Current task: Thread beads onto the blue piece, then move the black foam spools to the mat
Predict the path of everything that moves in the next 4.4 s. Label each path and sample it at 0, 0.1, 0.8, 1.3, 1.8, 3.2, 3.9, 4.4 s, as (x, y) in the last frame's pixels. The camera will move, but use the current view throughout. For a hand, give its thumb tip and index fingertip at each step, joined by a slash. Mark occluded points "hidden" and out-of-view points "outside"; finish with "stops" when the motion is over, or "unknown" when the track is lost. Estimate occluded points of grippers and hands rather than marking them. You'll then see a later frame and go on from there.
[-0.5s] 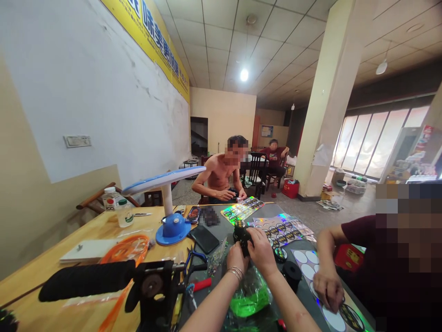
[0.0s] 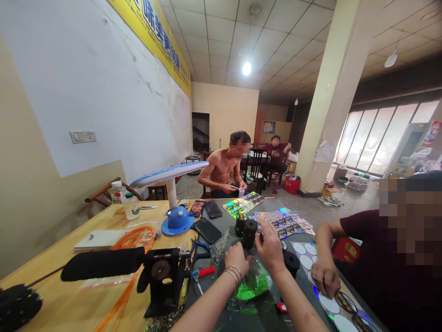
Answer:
clear plastic bag of green pieces: (251, 286) (251, 286) (232, 292) (220, 289) stops
left hand: (249, 258)/(242, 249) (251, 267)/(243, 254) (225, 274)/(225, 265) (248, 303)/(248, 295) (259, 314)/(257, 316) unknown
right hand: (259, 234)/(257, 220) (263, 238)/(262, 224) (254, 301)/(248, 291) (282, 318)/(271, 305) outside outside unknown

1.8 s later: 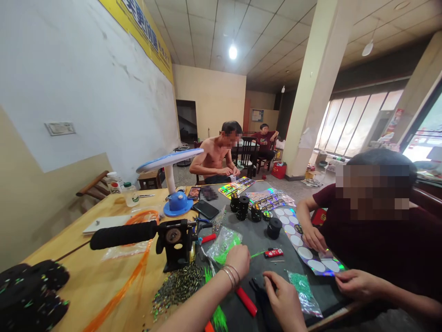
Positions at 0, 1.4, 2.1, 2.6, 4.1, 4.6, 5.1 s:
stack of black foam spools: hidden outside outside outside outside outside (156, 299)
left hand: (252, 256)/(251, 258) outside outside unknown
right hand: (266, 276)/(261, 275) outside outside outside unknown

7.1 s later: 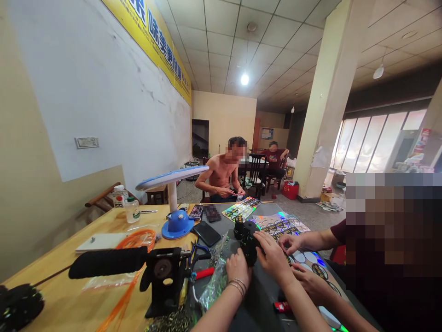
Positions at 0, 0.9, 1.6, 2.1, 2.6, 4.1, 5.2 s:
left hand: (247, 269)/(242, 254) (252, 261)/(243, 246) (253, 252)/(245, 243) (252, 253)/(245, 242) (251, 253)/(243, 241) outside outside
right hand: (260, 247)/(252, 235) (261, 247)/(253, 233) (261, 245)/(258, 230) (258, 245)/(258, 233) (258, 247)/(259, 234) outside unknown

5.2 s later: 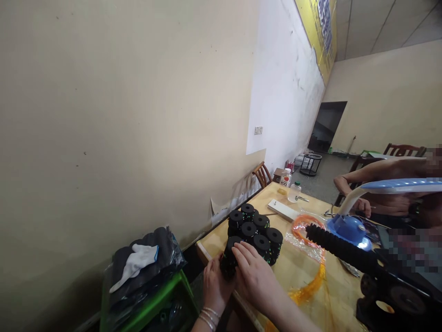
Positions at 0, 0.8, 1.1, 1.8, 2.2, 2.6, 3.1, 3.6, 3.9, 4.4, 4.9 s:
stack of black foam spools: (230, 256) outside outside outside outside outside outside outside outside outside outside

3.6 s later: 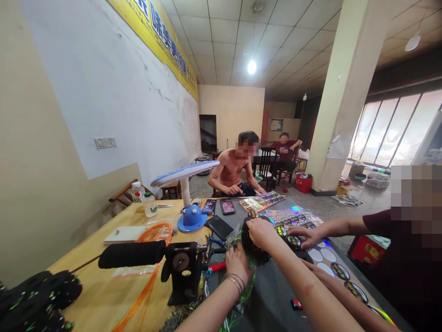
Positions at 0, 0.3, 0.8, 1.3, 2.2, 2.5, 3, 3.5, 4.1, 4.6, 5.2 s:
stack of black foam spools: outside outside outside outside outside outside outside outside outside (155, 329) (254, 261)
clear plastic bag of green pieces: (243, 280) (231, 280) (219, 276) stops
left hand: (252, 268)/(243, 246) (245, 268)/(238, 246) (246, 266)/(248, 257) (251, 270)/(255, 261) outside outside outside outside outside outside (256, 279)/(252, 267)

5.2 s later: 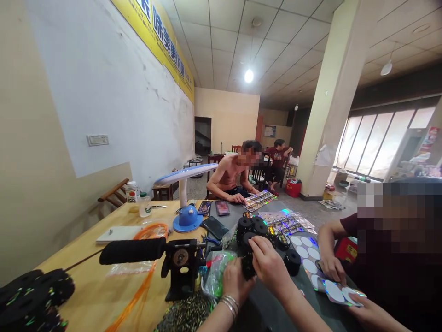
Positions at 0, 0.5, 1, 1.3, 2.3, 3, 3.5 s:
stack of black foam spools: (249, 256) (245, 248) (245, 247) (246, 247) hidden hidden hidden
stack of black foam spools: (23, 319) (23, 319) (23, 319) (23, 319) (23, 319) outside outside
left hand: (250, 273)/(246, 263) (247, 268)/(242, 257) (245, 267)/(241, 256) (243, 271)/(240, 256) outside outside outside
right hand: (257, 253)/(248, 240) (254, 248)/(245, 235) (254, 247)/(246, 233) (254, 249)/(248, 234) outside outside outside/(4, 321)

